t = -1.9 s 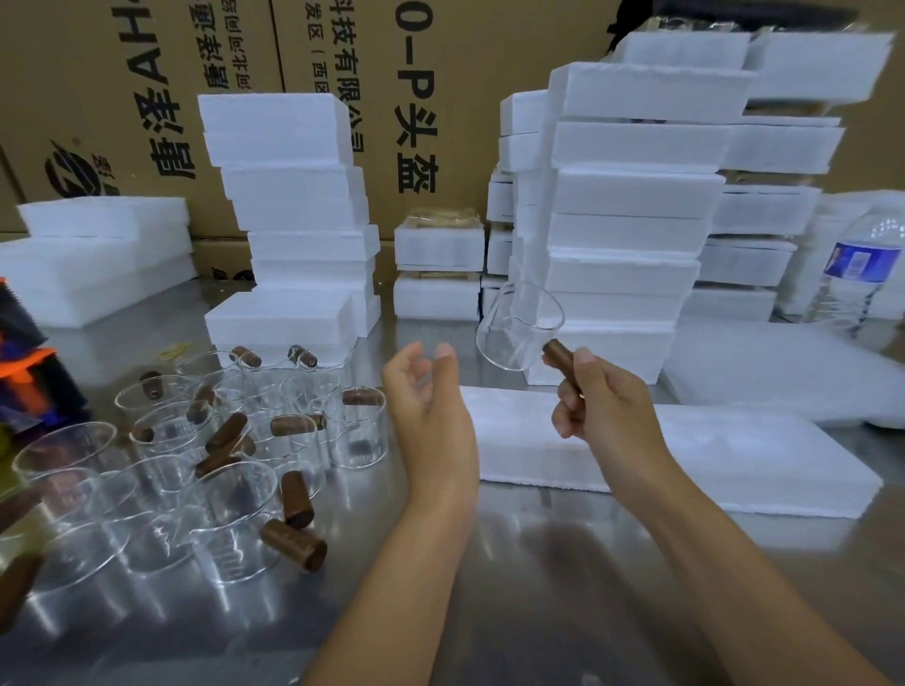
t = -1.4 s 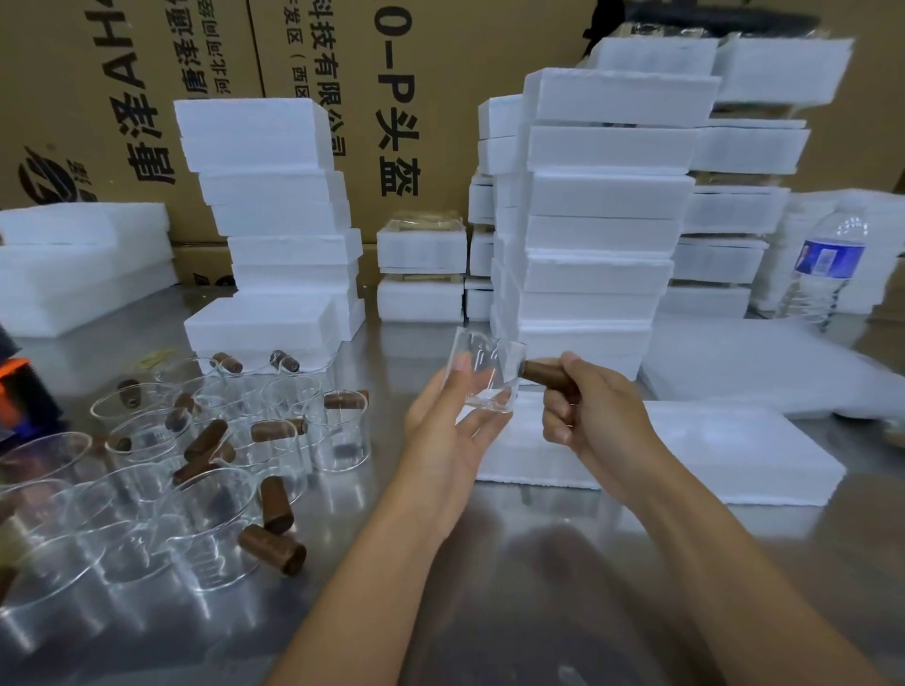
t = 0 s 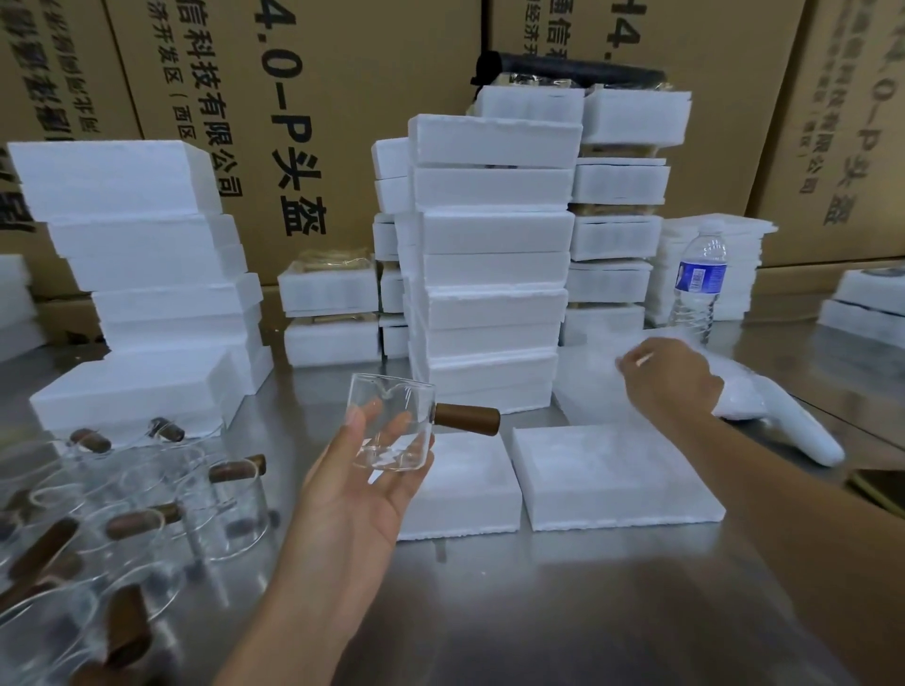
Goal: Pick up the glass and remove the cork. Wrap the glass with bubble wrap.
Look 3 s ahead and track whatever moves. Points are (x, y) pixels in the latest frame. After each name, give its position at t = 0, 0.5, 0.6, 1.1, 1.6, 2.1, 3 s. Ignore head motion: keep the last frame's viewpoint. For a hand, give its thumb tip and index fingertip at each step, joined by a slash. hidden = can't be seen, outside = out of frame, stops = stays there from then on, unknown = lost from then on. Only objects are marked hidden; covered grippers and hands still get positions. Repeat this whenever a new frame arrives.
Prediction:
glass cup with wooden handle: (392, 423) (333, 406) (318, 404) (357, 415) (449, 406) (525, 358) (498, 382)
bubble wrap sheet: (622, 371) (460, 395) (432, 472) (431, 530) (431, 530) (426, 517) (400, 476)
left hand: (363, 408)/(402, 397) (290, 385)/(337, 374) (267, 389)/(328, 362) (339, 394)/(355, 374) (491, 456)/(421, 394) (449, 473)/(430, 444) (370, 457)/(384, 461)
right hand: (627, 352)/(631, 359) (433, 421)/(441, 429) (398, 485)/(406, 495) (444, 462)/(476, 372) (495, 417)/(475, 418) (554, 389)/(530, 397) (540, 400)/(520, 418)

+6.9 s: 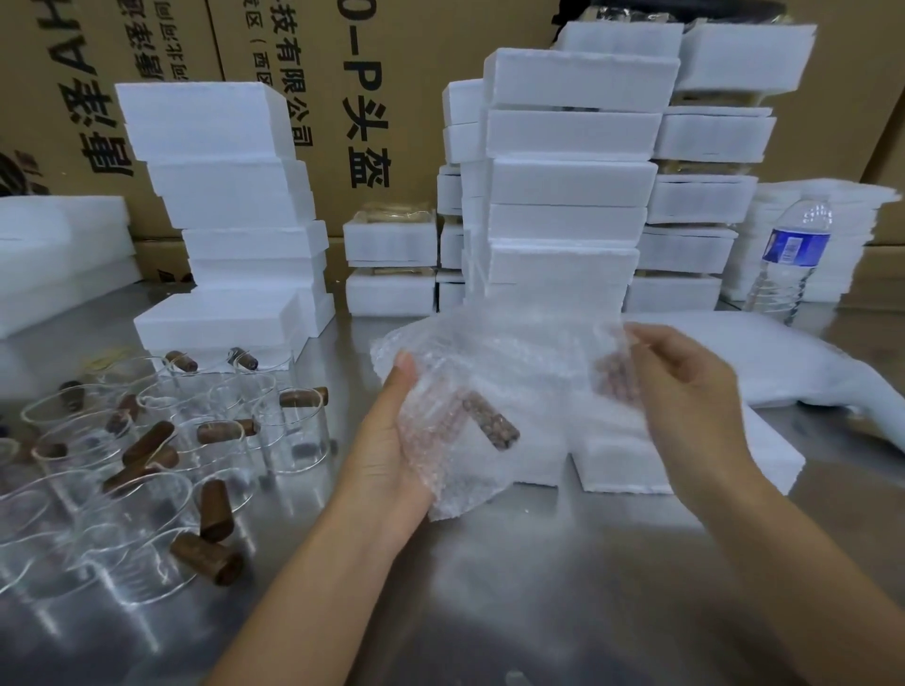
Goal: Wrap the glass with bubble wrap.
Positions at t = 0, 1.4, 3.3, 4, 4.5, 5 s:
glass cup with wooden handle: (445, 396) (513, 401) (521, 421) (508, 421) (512, 426) (518, 424)
bubble wrap sheet: (502, 396) (558, 363) (555, 396) (514, 404) (513, 421) (523, 420)
left hand: (418, 352)/(460, 358) (519, 395)/(497, 360) (568, 463)/(535, 402) (564, 460)/(490, 371) (562, 468)/(515, 370) (573, 462)/(544, 393)
right hand: (621, 339)/(603, 334) (592, 342)/(561, 355) (576, 375)/(551, 359) (556, 397)/(526, 387) (534, 407)/(496, 452) (589, 380)/(547, 360)

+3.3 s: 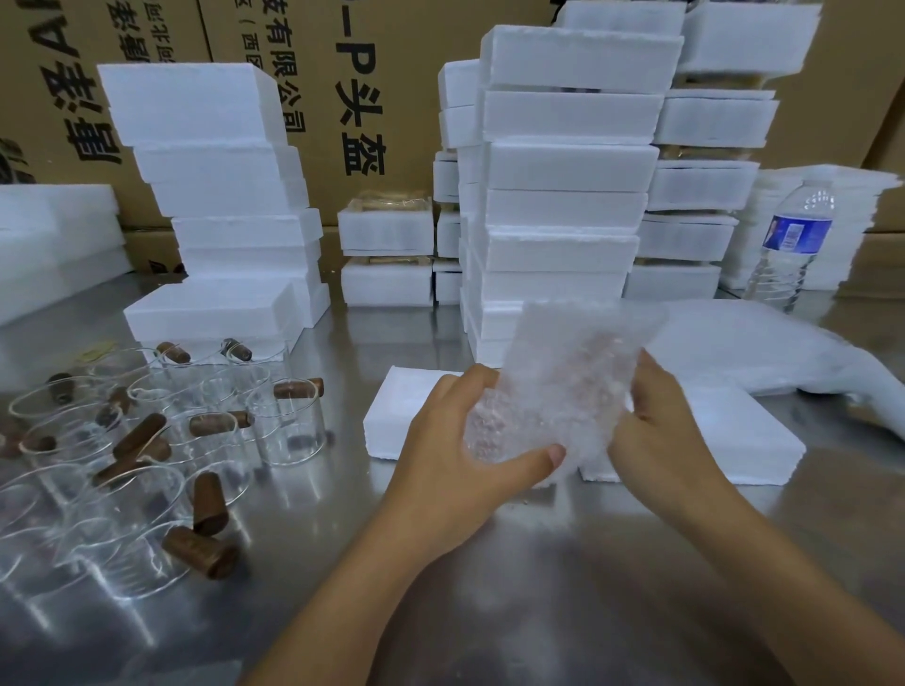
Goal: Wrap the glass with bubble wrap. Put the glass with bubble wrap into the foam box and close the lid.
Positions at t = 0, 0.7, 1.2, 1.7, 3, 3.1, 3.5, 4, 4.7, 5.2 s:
glass cup with wooden handle: (520, 410) (503, 412) (510, 417) (514, 416) (489, 391) (487, 392) (563, 380) (682, 368) (626, 403) (622, 411)
bubble wrap sheet: (554, 385) (510, 395) (512, 413) (520, 412) (499, 391) (497, 392) (568, 379) (690, 366) (632, 402) (627, 410)
white foam box base: (714, 436) (714, 436) (714, 436) (714, 436) (714, 436) (714, 436) (714, 436) (714, 436) (665, 456) (653, 457)
left hand: (569, 453)/(535, 391) (564, 450)/(489, 359) (562, 458)/(514, 359) (574, 452)/(544, 382) (525, 405)/(475, 334) (517, 403)/(473, 335) (563, 427)/(496, 333) (680, 514)/(677, 417) (608, 504)/(611, 446) (624, 484)/(625, 423)
right hand: (576, 364)/(550, 348) (557, 385)/(525, 376) (534, 395)/(495, 442) (590, 367)/(547, 348) (576, 354)/(547, 357) (567, 356)/(545, 365) (622, 331)/(590, 342) (734, 328)/(725, 324) (652, 364)/(637, 377) (644, 392)/(644, 397)

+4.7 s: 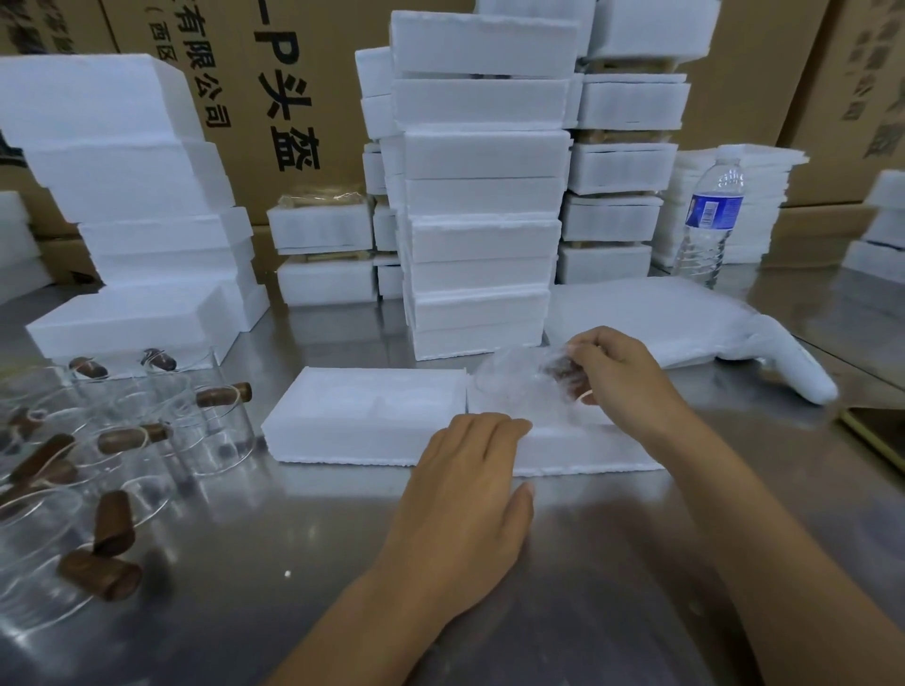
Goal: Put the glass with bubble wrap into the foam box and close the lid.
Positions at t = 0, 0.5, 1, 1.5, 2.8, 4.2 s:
white foam box base: (573, 431) (568, 433) (564, 432) (564, 432) (564, 432) (501, 450)
white foam box lid: (368, 414) (368, 414) (343, 421) (349, 319) (498, 358) (484, 383)
left hand: (526, 482)/(530, 426) (537, 462)/(539, 402) (456, 437)/(443, 395) (405, 342)/(390, 318) (384, 387)/(403, 344) (389, 374)/(397, 345)
right hand: (571, 344)/(558, 357) (567, 372)/(568, 376) (621, 355)/(637, 350) (607, 358)/(615, 351) (592, 323)/(581, 329) (567, 360)/(548, 350)

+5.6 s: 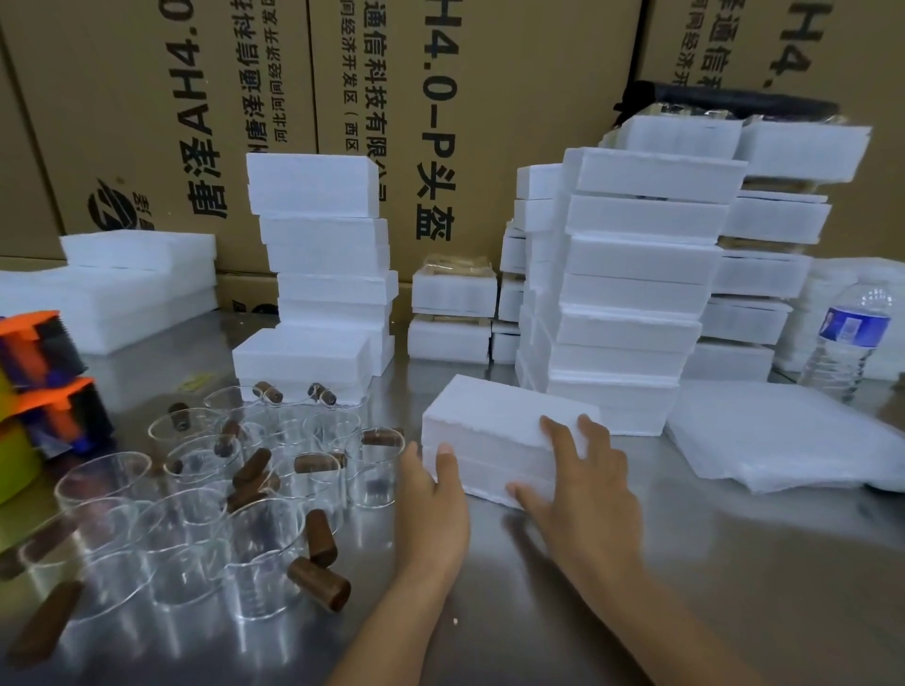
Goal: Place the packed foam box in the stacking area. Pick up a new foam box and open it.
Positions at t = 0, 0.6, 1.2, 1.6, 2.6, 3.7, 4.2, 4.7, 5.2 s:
white foam box base: (495, 468) (434, 403) (456, 383) (469, 372) stops
white foam box lid: (506, 420) (443, 370) (460, 352) (469, 342) stops
white foam box base: (303, 389) (303, 389) (303, 389) (303, 389) hidden hidden (645, 491) (674, 499) (674, 499)
white foam box lid: (303, 355) (303, 355) (303, 355) (303, 355) hidden hidden (635, 444) (648, 459) (634, 425)
left hand: (443, 442)/(435, 429) (484, 455)/(476, 453) unknown
right hand: (509, 474)/(542, 409) (446, 406)/(472, 365) unknown

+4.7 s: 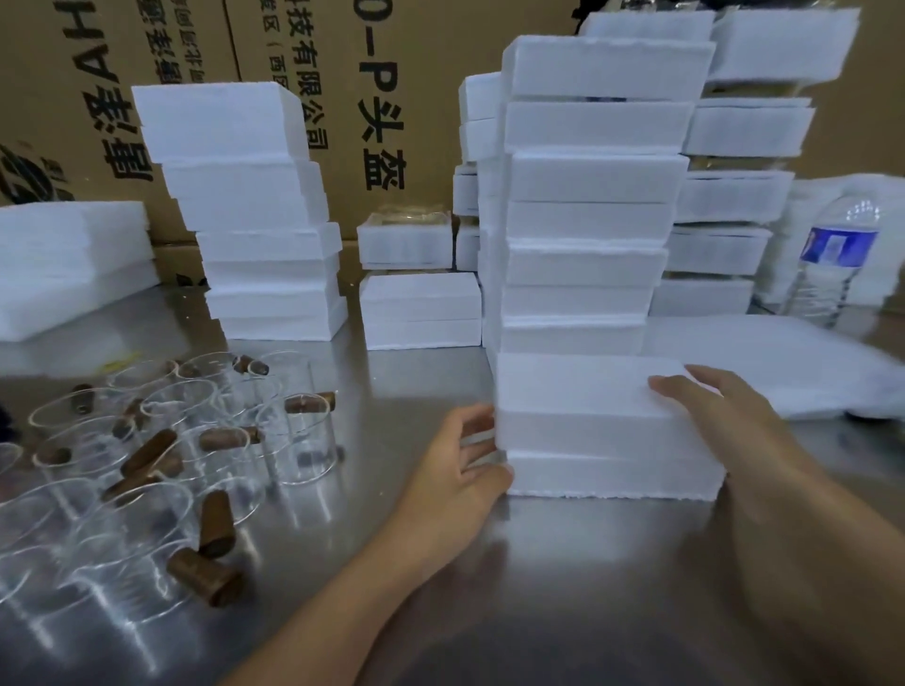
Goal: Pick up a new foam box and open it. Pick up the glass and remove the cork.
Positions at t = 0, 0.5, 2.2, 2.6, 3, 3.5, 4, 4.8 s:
white foam box lid: (601, 403) (572, 361) (468, 429) stops
glass cup with wooden handle: (300, 440) (300, 440) (300, 440) (346, 422) (400, 401) (486, 368) (473, 381) (442, 371)
left hand: (505, 464)/(502, 406) (466, 403)/(476, 428) (383, 346)/(399, 373) (362, 336)/(382, 365) (360, 334)/(376, 366) (397, 361)/(413, 361) (428, 352)/(505, 381) (477, 409)/(434, 337)
right hand: (650, 367)/(671, 357) (594, 353)/(656, 256) unknown

